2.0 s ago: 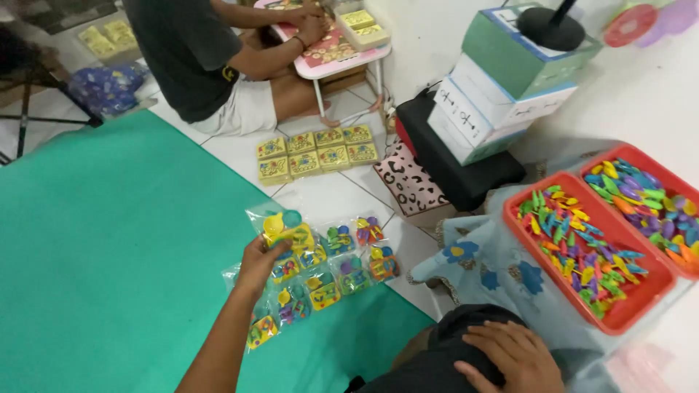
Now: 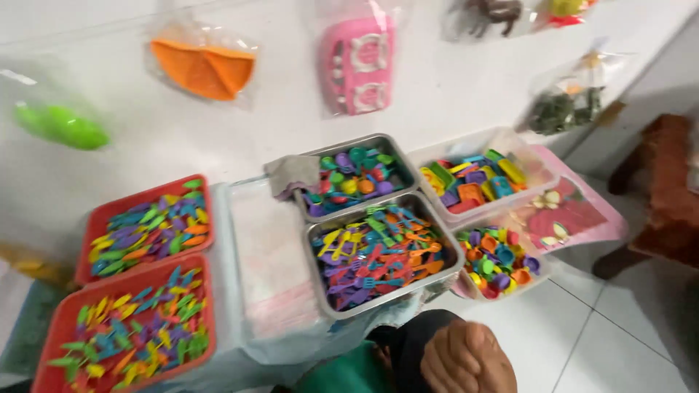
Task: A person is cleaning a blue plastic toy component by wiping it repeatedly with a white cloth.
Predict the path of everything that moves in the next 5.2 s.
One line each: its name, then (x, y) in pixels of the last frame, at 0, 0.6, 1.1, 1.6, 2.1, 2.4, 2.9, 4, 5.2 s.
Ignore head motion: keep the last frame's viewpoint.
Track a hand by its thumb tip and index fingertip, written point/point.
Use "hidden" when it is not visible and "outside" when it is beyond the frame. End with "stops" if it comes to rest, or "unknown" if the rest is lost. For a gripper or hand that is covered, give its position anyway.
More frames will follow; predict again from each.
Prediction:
blue plastic toy stove: (500, 187) (500, 187) (501, 213) (501, 260) (444, 270) (430, 268) (433, 254) (463, 259) (451, 225)
white cloth with purple edge: (293, 175) (293, 175) (293, 175) (293, 175) (442, 218) (450, 213) (469, 260) (443, 248) (430, 273)
left hand: (161, 382)/(144, 366) (255, 356)/(242, 331) (269, 353)/(254, 323) (414, 348)/(374, 265) (404, 245)/(410, 232) (409, 242)/(416, 231) (411, 242)/(420, 225) (405, 249)/(421, 271) (399, 244)/(414, 215)
right hand: (477, 312)/(475, 349) (481, 206)/(484, 196) (486, 220)/(487, 198) (463, 282)/(483, 216) (448, 239)/(449, 206) (465, 211)/(466, 214) (474, 253)/(473, 246) (449, 280)/(442, 257) (437, 298)/(422, 275)

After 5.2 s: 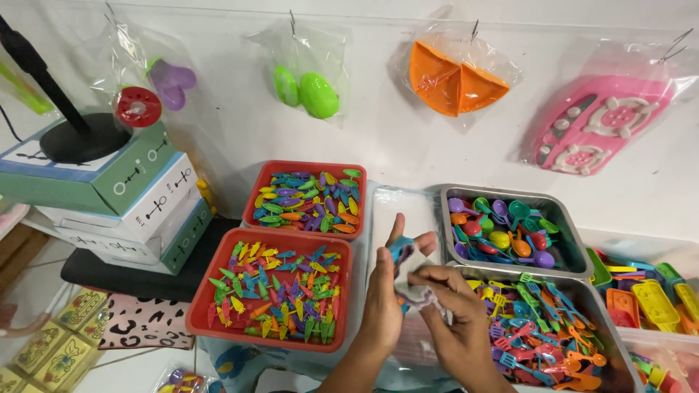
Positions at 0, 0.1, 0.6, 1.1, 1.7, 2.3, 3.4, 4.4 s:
blue plastic toy stove: (400, 262) (401, 264) (405, 259) (417, 281) (420, 298) (405, 273) (383, 261) (373, 255)
white cloth with purple edge: (414, 279) (417, 275) (423, 273) (440, 262) (436, 271) (425, 275) (401, 291) (383, 299)
left hand: (378, 251)/(400, 216) (383, 255)/(402, 214) (394, 267)/(414, 220) (393, 256)/(421, 221) (414, 259)/(439, 239) (380, 246)/(412, 222) (352, 248)/(392, 226) (332, 239)/(372, 214)
right hand: (420, 306)/(406, 281) (422, 303)/(409, 284) (425, 313)/(414, 278) (442, 293)/(435, 265) (440, 303)/(432, 273) (429, 297)/(422, 279) (406, 322)/(396, 294) (393, 337)/(378, 300)

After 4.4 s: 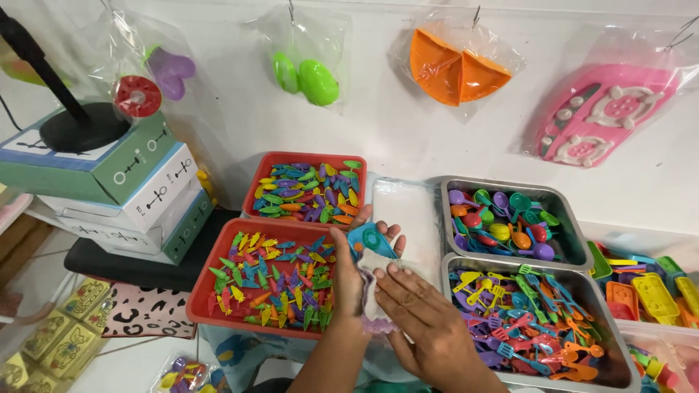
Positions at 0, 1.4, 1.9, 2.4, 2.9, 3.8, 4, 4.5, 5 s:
blue plastic toy stove: (371, 247) (386, 247) (366, 246) (382, 242) (400, 238) (373, 246) (368, 247) (382, 243) (385, 248)
white cloth with purple edge: (381, 289) (401, 267) (380, 296) (398, 254) (392, 259) (379, 289) (379, 298) (386, 281) (401, 267)
left hand: (330, 231)/(370, 206) (361, 228)/(402, 218) (327, 229)/(365, 216) (370, 249)/(413, 228) (360, 239)/(407, 217) (336, 226)/(380, 206) (326, 225)/(369, 204) (343, 227)/(395, 210) (362, 236)/(405, 210)
right hand: (391, 328)/(376, 291) (415, 301)/(403, 259) (384, 328)/(372, 293) (406, 288)/(399, 250) (407, 303)/(394, 255) (392, 322)/(380, 289) (390, 329)/(375, 298) (402, 310)/(385, 273) (414, 299)/(405, 258)

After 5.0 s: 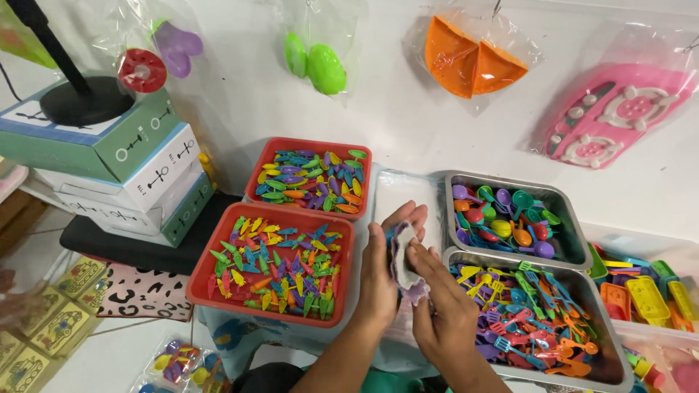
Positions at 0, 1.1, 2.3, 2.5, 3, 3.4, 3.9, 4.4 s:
blue plastic toy stove: (391, 242) (365, 242) (407, 302) (403, 245) (376, 242) (376, 257) (410, 307) (389, 252)
white cloth with purple edge: (406, 262) (376, 293) (418, 270) (401, 273) (389, 284) (400, 268) (414, 273) (402, 266)
left hand: (369, 229)/(412, 205) (313, 225)/(363, 193) (384, 231)/(436, 231) (358, 225)/(419, 224) (330, 221)/(384, 204) (339, 219)/(398, 198) (396, 237)/(439, 247) (363, 226)/(417, 213)
right hand: (418, 295)/(411, 253) (388, 324)/(371, 287) (416, 294)/(404, 251) (403, 307)/(391, 269) (393, 320)/(379, 285) (418, 305)/(402, 259) (416, 293)/(407, 262) (415, 297)/(400, 254)

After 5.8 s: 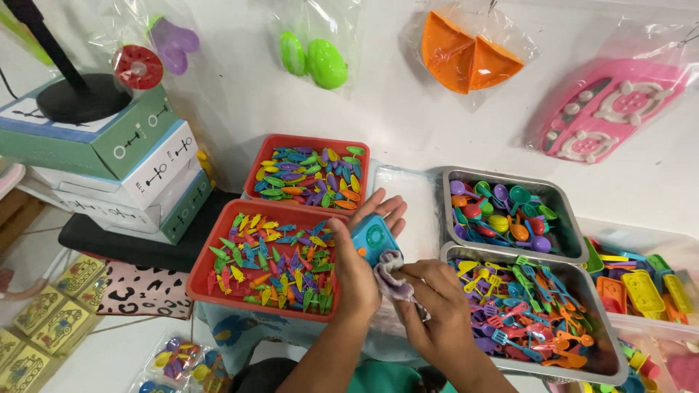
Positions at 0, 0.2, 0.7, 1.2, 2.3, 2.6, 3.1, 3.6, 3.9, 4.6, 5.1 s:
blue plastic toy stove: (375, 245) (376, 242) (386, 251) (396, 243) (374, 239) (404, 287) (410, 283) (388, 261) (370, 249) (402, 234) (376, 234)
white cloth with purple edge: (394, 276) (397, 275) (410, 260) (404, 270) (399, 272) (406, 251) (429, 255) (409, 263) (394, 274) (431, 268) (434, 264)
left hand: (326, 224)/(384, 191) (322, 222)/(380, 191) (348, 217)/(407, 201) (366, 219)/(420, 209) (332, 213)/(381, 200) (375, 219)/(425, 220) (395, 224)/(417, 220) (372, 210)/(408, 216) (345, 205)/(377, 204) (391, 228)/(385, 204) (387, 220)/(386, 196)
right hand: (398, 302)/(392, 279) (403, 292)/(401, 276) (414, 280)/(410, 256) (409, 292)/(402, 264) (417, 298)/(400, 264) (420, 285)/(409, 242) (436, 279)/(428, 248) (425, 291)/(412, 255) (408, 301)/(399, 268) (445, 276)/(439, 238) (460, 244)/(440, 244)

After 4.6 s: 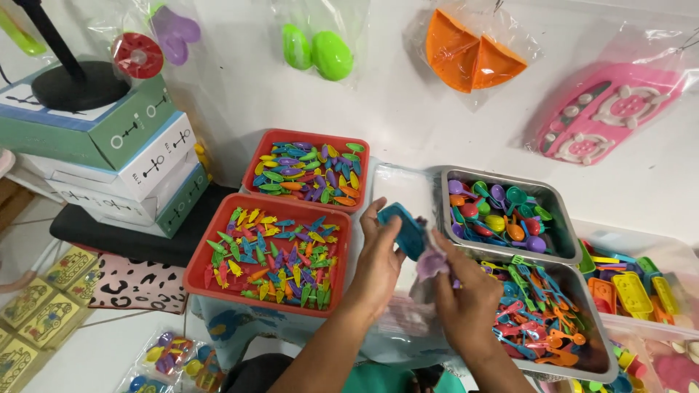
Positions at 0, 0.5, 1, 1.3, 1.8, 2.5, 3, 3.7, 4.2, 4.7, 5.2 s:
blue plastic toy stove: (402, 230) (377, 230) (393, 235) (394, 239) (396, 237) (403, 243) (406, 252) (412, 242) (424, 240) (412, 243) (398, 247)
white cloth with purple edge: (430, 264) (432, 261) (443, 263) (434, 265) (439, 270) (411, 283) (421, 269) (417, 287) (419, 281) (412, 287) (438, 272)
left hand: (392, 224)/(385, 200) (388, 215)/(387, 192) (428, 253)/(412, 217) (422, 251)/(421, 231) (418, 241)/(424, 230) (391, 217)/(425, 227) (394, 216)/(435, 223) (392, 221)/(431, 217) (403, 225)/(439, 224) (391, 220)/(428, 218) (379, 212)/(415, 207)
right hand: (444, 272)/(439, 234) (458, 241)/(439, 241) (450, 247)/(447, 250) (460, 249)/(455, 245) (468, 245)/(461, 251) (427, 301)/(407, 264) (431, 284)/(417, 248) (424, 304)/(406, 263) (424, 293)/(410, 256) (421, 301)/(402, 267) (424, 281)/(422, 253)

